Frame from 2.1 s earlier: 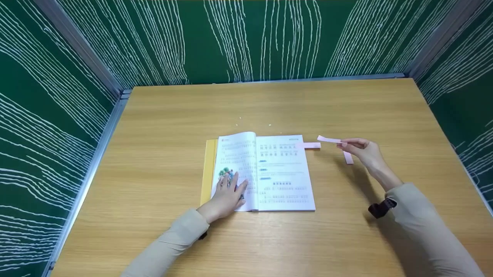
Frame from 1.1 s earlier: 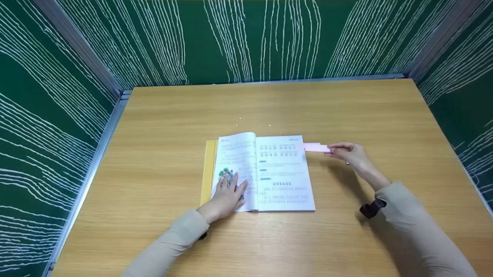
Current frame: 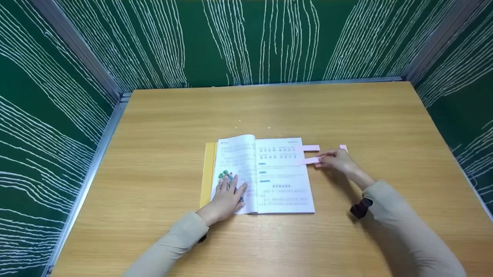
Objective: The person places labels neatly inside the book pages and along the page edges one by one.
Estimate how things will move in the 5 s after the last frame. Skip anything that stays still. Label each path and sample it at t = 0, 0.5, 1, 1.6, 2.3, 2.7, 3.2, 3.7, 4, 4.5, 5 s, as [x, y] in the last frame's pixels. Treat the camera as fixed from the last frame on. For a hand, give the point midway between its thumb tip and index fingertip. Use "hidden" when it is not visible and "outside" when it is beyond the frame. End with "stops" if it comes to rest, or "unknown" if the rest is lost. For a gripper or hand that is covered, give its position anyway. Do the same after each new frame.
right hand: [326, 157] [327, 157] [328, 153] [311, 168] unknown

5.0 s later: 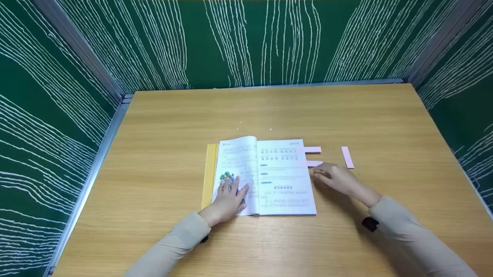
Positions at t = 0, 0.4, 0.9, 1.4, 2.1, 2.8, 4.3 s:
right hand: [323, 171] [337, 165] [346, 162] [353, 160] [357, 160] [358, 162] [361, 158]

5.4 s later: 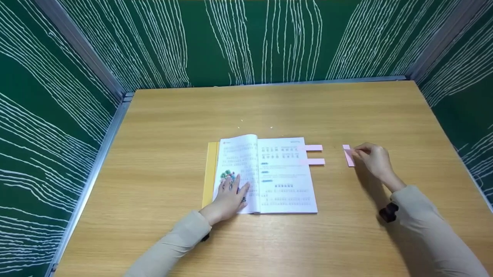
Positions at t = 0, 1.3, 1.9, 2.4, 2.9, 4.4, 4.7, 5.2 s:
pink sticky label strip: [350, 149] [354, 148] [355, 146] [350, 145] [340, 147] [327, 154] [325, 157] [319, 164]
right hand: [365, 149] [373, 146] [377, 145] [371, 145] [363, 148] [351, 155] [347, 158] [337, 161]

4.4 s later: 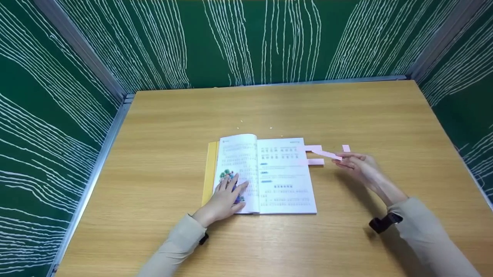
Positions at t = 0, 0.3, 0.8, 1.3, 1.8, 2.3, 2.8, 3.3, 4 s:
pink sticky label strip: [327, 155] [325, 157] [319, 164] [315, 170] stops
right hand: [350, 156] [346, 159] [336, 162] [335, 165] [333, 169] [333, 171] [331, 172] [315, 185] [312, 185]

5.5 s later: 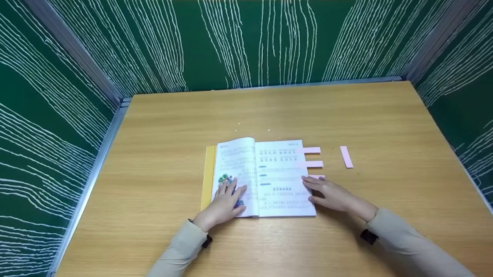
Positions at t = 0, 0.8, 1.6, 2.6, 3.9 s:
right hand: [316, 187] [339, 172] [354, 161] [357, 162] [359, 160]

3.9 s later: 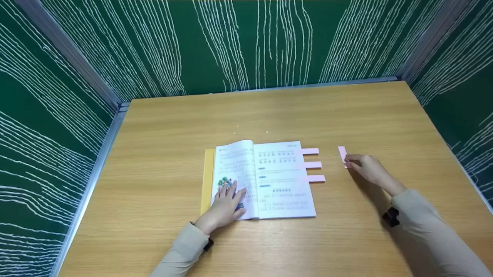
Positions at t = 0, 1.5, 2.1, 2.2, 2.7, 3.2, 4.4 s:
right hand: [357, 159] [358, 153] [361, 151] [362, 151] [366, 150] stops

